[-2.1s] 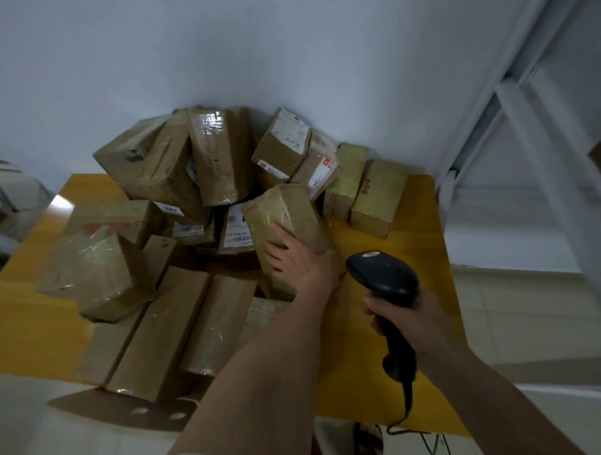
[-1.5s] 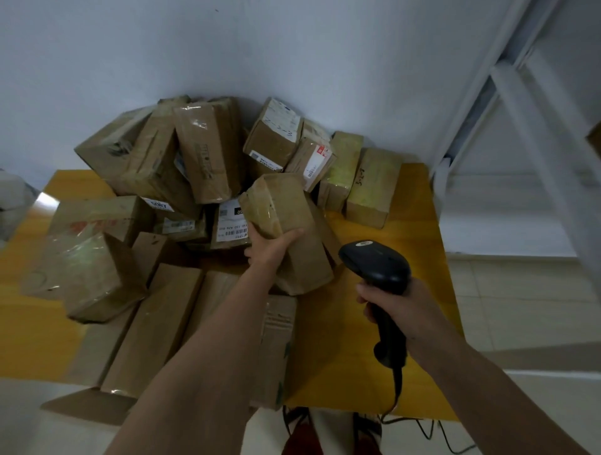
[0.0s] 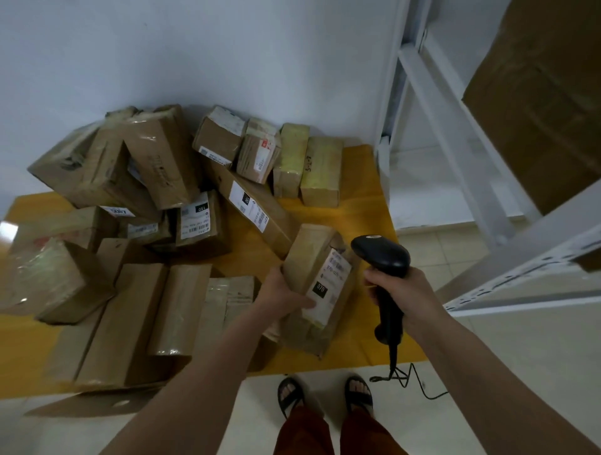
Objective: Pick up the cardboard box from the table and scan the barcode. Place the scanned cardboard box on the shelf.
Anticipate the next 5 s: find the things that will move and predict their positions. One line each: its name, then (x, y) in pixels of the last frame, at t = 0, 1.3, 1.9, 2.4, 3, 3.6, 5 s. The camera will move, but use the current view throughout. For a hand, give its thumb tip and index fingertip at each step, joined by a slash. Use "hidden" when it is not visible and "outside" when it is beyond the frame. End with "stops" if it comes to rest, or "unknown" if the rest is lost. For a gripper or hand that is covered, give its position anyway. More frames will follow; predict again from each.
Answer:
black handheld barcode scanner: (387, 272) (378, 260) (472, 382) hidden hidden hidden hidden
long cardboard box with 070 label: (317, 287) (301, 219) (348, 318) outside hidden hidden hidden
left hand: (315, 304)/(285, 268) (305, 255)/(281, 221) (338, 377)/(310, 284) unknown
right hand: (363, 275)/(365, 274) (349, 264)/(348, 266) (427, 387)/(427, 382) unknown

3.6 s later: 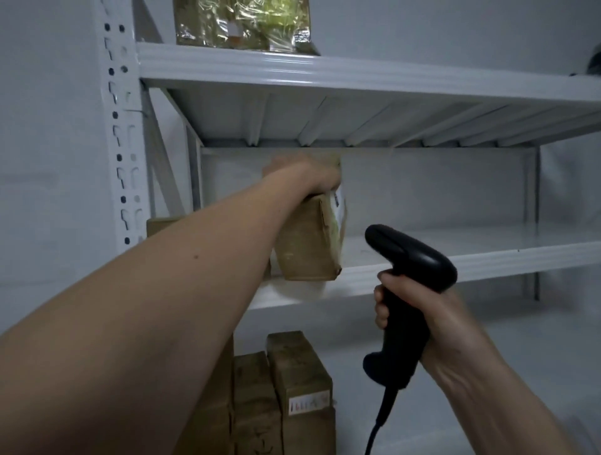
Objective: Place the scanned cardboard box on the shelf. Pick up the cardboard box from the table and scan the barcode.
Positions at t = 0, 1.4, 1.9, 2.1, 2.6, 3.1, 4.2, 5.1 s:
black handheld barcode scanner: (411, 286) (359, 321) (314, 364) (241, 432) outside outside outside outside
long cardboard box with 070 label: (312, 225) (297, 236) (291, 237) (291, 237) hidden hidden hidden hidden
left hand: (338, 181)/(312, 175) (286, 269)/(313, 192) (266, 301)/(271, 267) (182, 408)/(190, 386) outside outside outside outside
right hand: (374, 285)/(372, 277) (331, 324)/(329, 317) (285, 369)/(284, 359) (208, 442)/(210, 437) outside outside outside outside

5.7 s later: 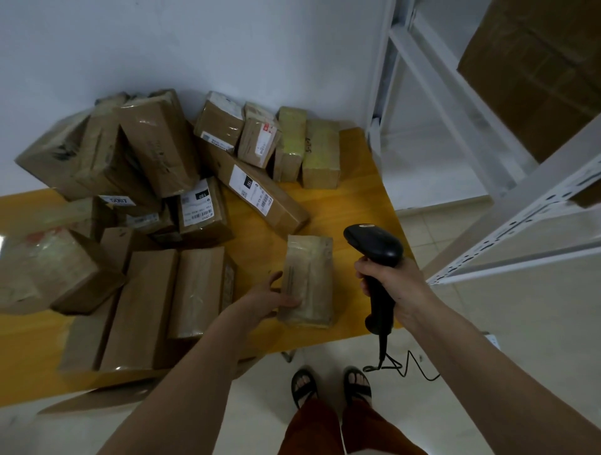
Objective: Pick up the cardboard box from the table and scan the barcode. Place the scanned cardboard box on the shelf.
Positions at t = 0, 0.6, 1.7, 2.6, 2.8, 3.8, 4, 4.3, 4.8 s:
black handheld barcode scanner: (377, 263) (386, 261) (361, 246) (489, 314) outside outside outside outside outside
taped cardboard box marked 3-2-2: (307, 280) (303, 276) (293, 206) (398, 338) (482, 374) outside outside outside outside
left hand: (305, 306)/(282, 276) (324, 294)/(267, 256) (295, 249)/(279, 205) (383, 338)/(396, 281) (471, 382)/(472, 310) outside outside outside outside
right hand: (353, 269)/(357, 268) (361, 268)/(365, 266) (339, 260)/(340, 269) (449, 313)/(452, 324) (594, 384)/(586, 386) outside outside outside outside

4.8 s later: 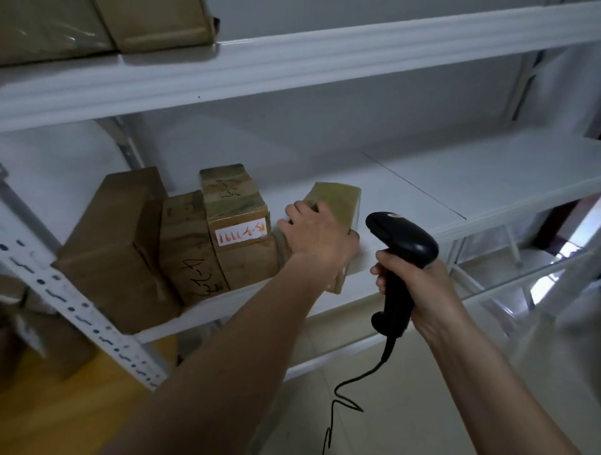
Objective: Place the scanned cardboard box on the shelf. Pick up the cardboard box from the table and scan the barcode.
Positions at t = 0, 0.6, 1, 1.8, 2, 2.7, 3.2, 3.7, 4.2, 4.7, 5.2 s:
black handheld barcode scanner: (402, 258) (390, 253) (379, 256) (253, 334) (166, 377) outside outside outside outside outside outside
taped cardboard box marked 3-2-2: (329, 230) (300, 223) (292, 219) (296, 224) stops
brown cardboard box marked 4-1: outside outside outside outside outside outside outside outside (3, 431) (22, 400) outside
left hand: (351, 229)/(319, 210) (326, 244)/(319, 199) (315, 229)/(314, 197) (188, 365)/(194, 354) (115, 412)/(116, 386) outside outside outside outside outside outside
right hand: (375, 257)/(375, 257) (365, 254)/(365, 254) (356, 258)/(355, 257) (229, 349)/(229, 348) (136, 400)/(139, 402) outside outside outside outside outside outside

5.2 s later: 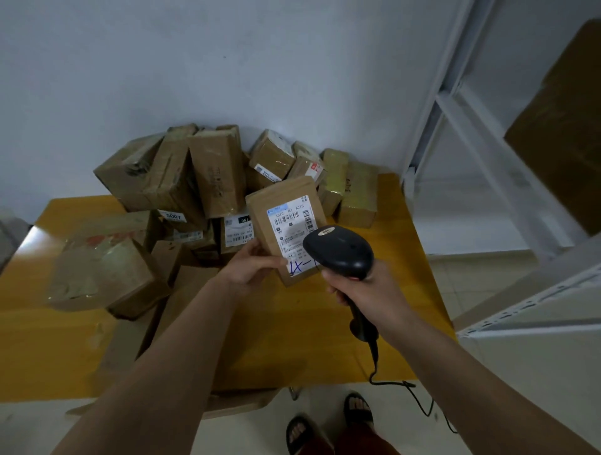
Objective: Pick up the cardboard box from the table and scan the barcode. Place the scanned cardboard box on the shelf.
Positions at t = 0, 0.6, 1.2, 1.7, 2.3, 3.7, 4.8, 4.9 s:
black handheld barcode scanner: (346, 265) (348, 278) (495, 360) outside hidden outside outside outside
brown cardboard box marked 4-1: (288, 228) (297, 234) (395, 288) outside outside outside outside outside
left hand: (288, 269)/(283, 244) (293, 279)/(288, 245) (390, 346)/(377, 284) outside outside outside outside outside
right hand: (323, 274)/(323, 273) (323, 286)/(324, 275) (455, 362)/(455, 364) outside unknown

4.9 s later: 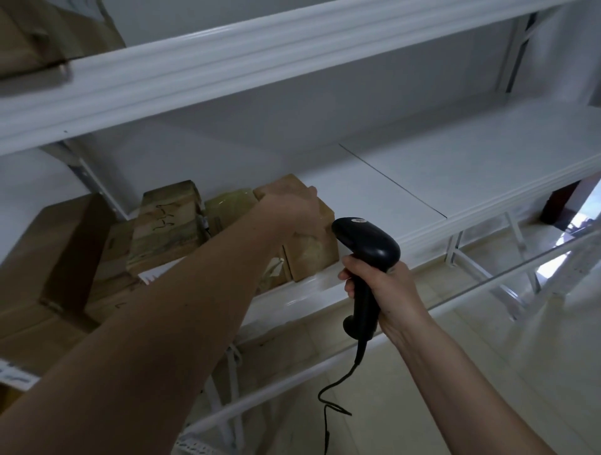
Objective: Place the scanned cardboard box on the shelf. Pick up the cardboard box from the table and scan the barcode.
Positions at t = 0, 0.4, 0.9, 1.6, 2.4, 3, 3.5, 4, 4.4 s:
black handheld barcode scanner: (367, 261) (340, 280) (145, 399) outside outside outside outside outside outside
left hand: (329, 233)/(312, 190) (288, 231)/(290, 213) (115, 388)/(136, 373) outside outside outside outside outside outside
right hand: (342, 262)/(343, 261) (315, 283)/(316, 279) (114, 408)/(118, 401) outside outside outside outside outside outside

